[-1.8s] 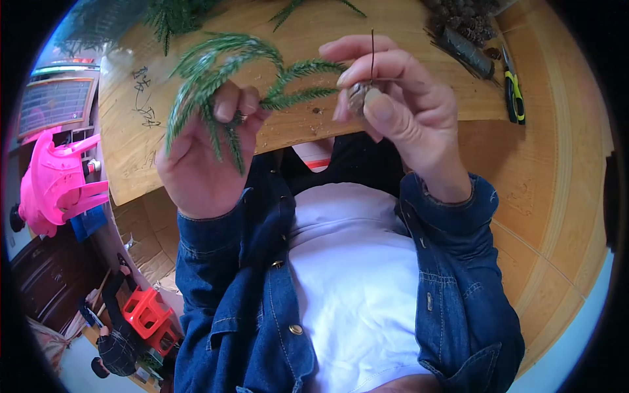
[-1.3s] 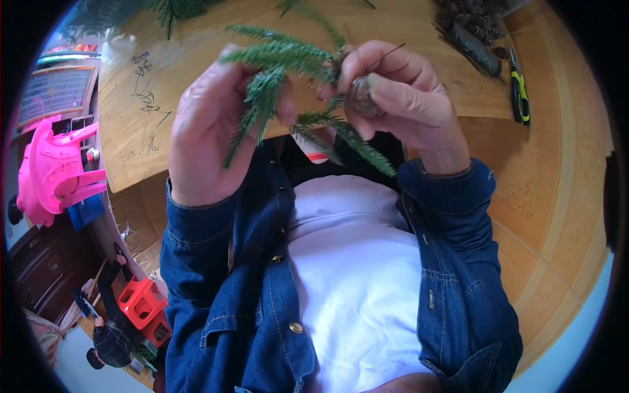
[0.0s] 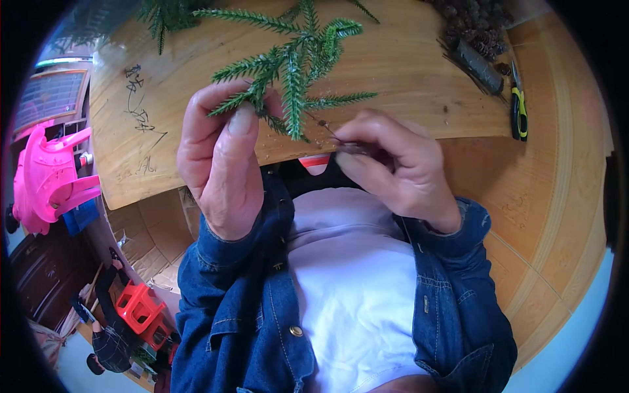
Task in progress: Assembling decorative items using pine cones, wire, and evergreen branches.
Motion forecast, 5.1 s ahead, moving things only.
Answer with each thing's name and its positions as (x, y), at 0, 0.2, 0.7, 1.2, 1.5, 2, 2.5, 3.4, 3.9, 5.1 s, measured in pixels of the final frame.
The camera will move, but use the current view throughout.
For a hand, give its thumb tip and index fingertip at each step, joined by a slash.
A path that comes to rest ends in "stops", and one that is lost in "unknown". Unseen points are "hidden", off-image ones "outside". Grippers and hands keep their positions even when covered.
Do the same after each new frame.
green evergreen sprig: (293, 61) (286, 63) (286, 72) (292, 85) (285, 87) (267, 88) (266, 89) (279, 98) (285, 107) (280, 122)
small pine cone with wire: (354, 150) (330, 133) (318, 121) (317, 137) (330, 154) (316, 144) (311, 126) (305, 138) (317, 125) (306, 136)
left hand: (237, 121)/(246, 78) (234, 128)/(240, 83) (232, 125)/(247, 86) (229, 136)/(247, 96) (230, 124)/(241, 91) (219, 110)/(233, 99) (227, 130)/(239, 83) (240, 137)/(239, 97) (239, 153)/(249, 112) (243, 143)/(251, 117)
right hand: (342, 166)/(339, 137) (311, 148)/(316, 123) (300, 134)/(300, 108) (295, 155)/(293, 114) (321, 169)/(321, 139) (305, 160)/(307, 133) (308, 138)/(304, 122) (298, 154)/(298, 139) (304, 139)/(309, 89) (299, 148)/(285, 102)

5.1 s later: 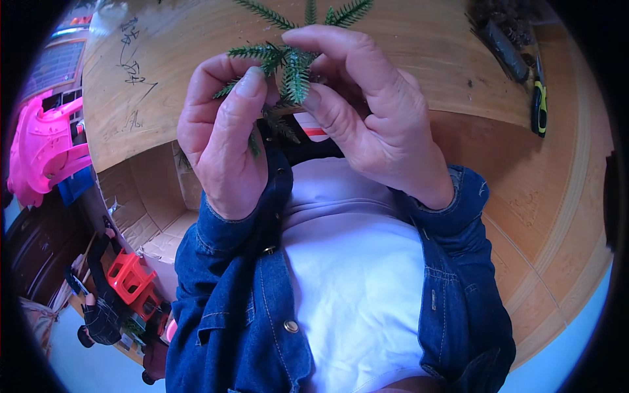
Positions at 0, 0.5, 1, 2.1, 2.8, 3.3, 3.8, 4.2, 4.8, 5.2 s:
green evergreen sprig: (285, 61) (290, 58) (292, 65) (303, 80) (305, 93) (310, 78) (307, 69) (294, 88) (311, 104) (318, 104)
small pine cone with wire: (316, 79) (314, 72) (319, 76) hidden hidden hidden hidden (296, 110) (295, 124) (300, 124)
left hand: (237, 83)/(250, 56) (240, 74)/(253, 51) (259, 78)/(266, 54) (295, 84)/(285, 61) (293, 86)/(287, 65) (306, 68)/(305, 55) (302, 46)/(306, 38) (297, 55)/(305, 42) (325, 80)/(341, 73) (313, 93)/(326, 84)
right hand: (305, 94)/(294, 37) (301, 87)/(300, 26) (302, 89)/(296, 47) (351, 67)/outside (343, 63)/(331, 52) (313, 46)/(323, 41) (309, 28)/(319, 21) (314, 50)/(324, 41) (340, 79)/(339, 72) (339, 76)/(338, 63)

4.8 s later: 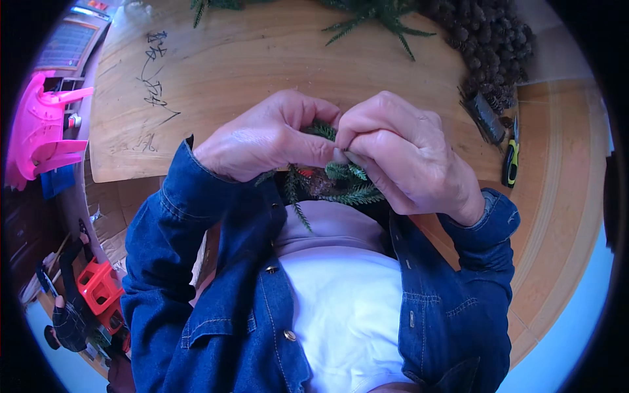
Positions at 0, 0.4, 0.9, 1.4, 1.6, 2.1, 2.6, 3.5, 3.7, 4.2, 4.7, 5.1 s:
green evergreen sprig: (329, 169) (331, 167) (329, 168) (340, 135) (333, 139) (339, 170) (341, 157) (351, 154) (344, 143) (344, 140) (353, 166) (339, 179)
left hand: (346, 153)/(355, 144) (330, 158)/(339, 149) (324, 156)/(331, 148) (319, 149)/(338, 137) (310, 148)/(322, 130) (325, 164)/(341, 147) (320, 156)/(327, 134) (325, 161)/(347, 149) (324, 153)/(334, 136) (329, 152)/(330, 132) (331, 165)/(350, 153) (324, 164)/(337, 151)
right hand: (357, 154)/(361, 152) (354, 147)/(358, 141) (347, 157)/(360, 144) (344, 145)/(365, 155) (369, 149)/(377, 150) (373, 151)/(367, 145) (386, 152)/(385, 146) (361, 170)/(371, 165) (388, 156)/(393, 153) (369, 144)/(373, 136) (353, 137)/(348, 142) (392, 156)/(391, 133)

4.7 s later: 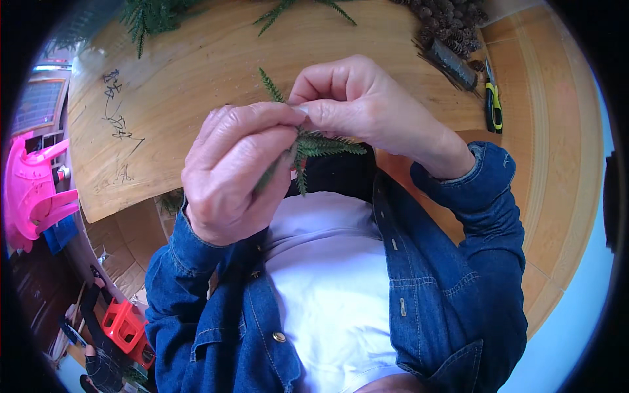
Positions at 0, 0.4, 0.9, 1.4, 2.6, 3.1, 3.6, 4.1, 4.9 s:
green evergreen sprig: (303, 144) (293, 161) (302, 174) (282, 144) (296, 133) (283, 132) (286, 140) (284, 147) (286, 149)
small pine cone with wire: hidden hidden hidden hidden (282, 149) (280, 150) (283, 158) (284, 165) (286, 167)
yellow and black needle-nose pliers: (492, 96) (492, 96) (492, 96) (492, 96) (488, 89) (494, 96) (490, 111) (371, 146) (373, 139)
left hand: (283, 149)/(292, 131) (274, 150)/(283, 134) (287, 161)/(296, 147) (269, 143)/(271, 127) (268, 121)/(269, 107) (266, 119)/(268, 94) (272, 127)/(272, 104) (274, 132)/(274, 110) (279, 132)/(279, 113)
right hand: (296, 116)/(296, 122) (337, 123)/(322, 98) (344, 149)/(334, 138) (328, 136)/(336, 112) (482, 100)/(493, 101) (491, 106)/(493, 116) (484, 163)/(473, 122) (403, 195)/(387, 174) (409, 191)/(389, 169)

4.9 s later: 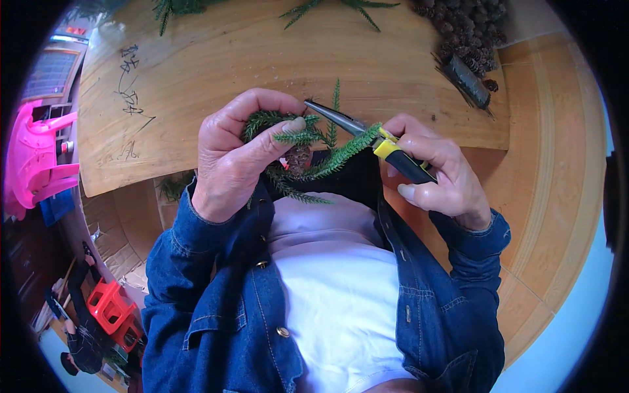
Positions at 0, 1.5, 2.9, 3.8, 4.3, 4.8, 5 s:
green evergreen sprig: (300, 142) (305, 148) (298, 161) (299, 169) (307, 168) (312, 163) (310, 164)
small pine cone with wire: (298, 160) (297, 163) (294, 179) (294, 186) (308, 186) (314, 177) (310, 178)
yellow and black needle-nose pliers: (384, 143) (380, 141) (388, 148) (394, 150) (391, 160) stops
left hand: (295, 124)/(297, 106) (292, 121)/(299, 111) (295, 139)/(300, 124) (293, 147)/(297, 131) (300, 157)/(299, 134) (299, 150)/(301, 132) (303, 148)/(304, 134)
right hand: (416, 198)/(397, 174) (403, 175)/(392, 156) (414, 182)/(394, 166) (405, 198)/(399, 173) (436, 220)/(403, 185) (432, 206)/(405, 184) (433, 205)/(407, 186)

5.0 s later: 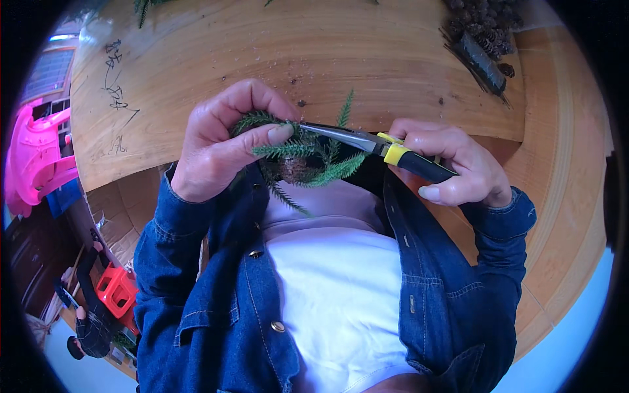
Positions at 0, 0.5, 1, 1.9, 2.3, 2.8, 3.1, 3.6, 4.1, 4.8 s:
green evergreen sprig: (297, 152) (295, 152) (294, 147) (267, 129) (272, 122) (272, 162) (96, 145) (77, 78) (77, 78) hidden
small pine cone with wire: (294, 169) (288, 170) (277, 166) (246, 138) (270, 135) (273, 176) (115, 149) hidden hidden hidden
yellow and black needle-nose pliers: (391, 149) (385, 149) (364, 146) (517, 98) stops
left hand: (285, 136)/(288, 119) (282, 132)/(288, 118) (265, 125)/(263, 115) (224, 107)/(226, 96) (242, 102)/(239, 87) (267, 136)/(265, 122) (92, 138)/(89, 116) (80, 124)/(65, 113) (146, 83)/(156, 54) (454, 2)/(471, 13)
right hand: (436, 203)/(408, 178) (425, 204)/(400, 174) (404, 187)/(385, 168) (510, 111)/(520, 112) (535, 128)/(536, 121) (296, 120)/(288, 109) (290, 104)/(288, 100) (328, 104)/(329, 97) (432, 91)/(428, 90) (470, 91)/(473, 90)

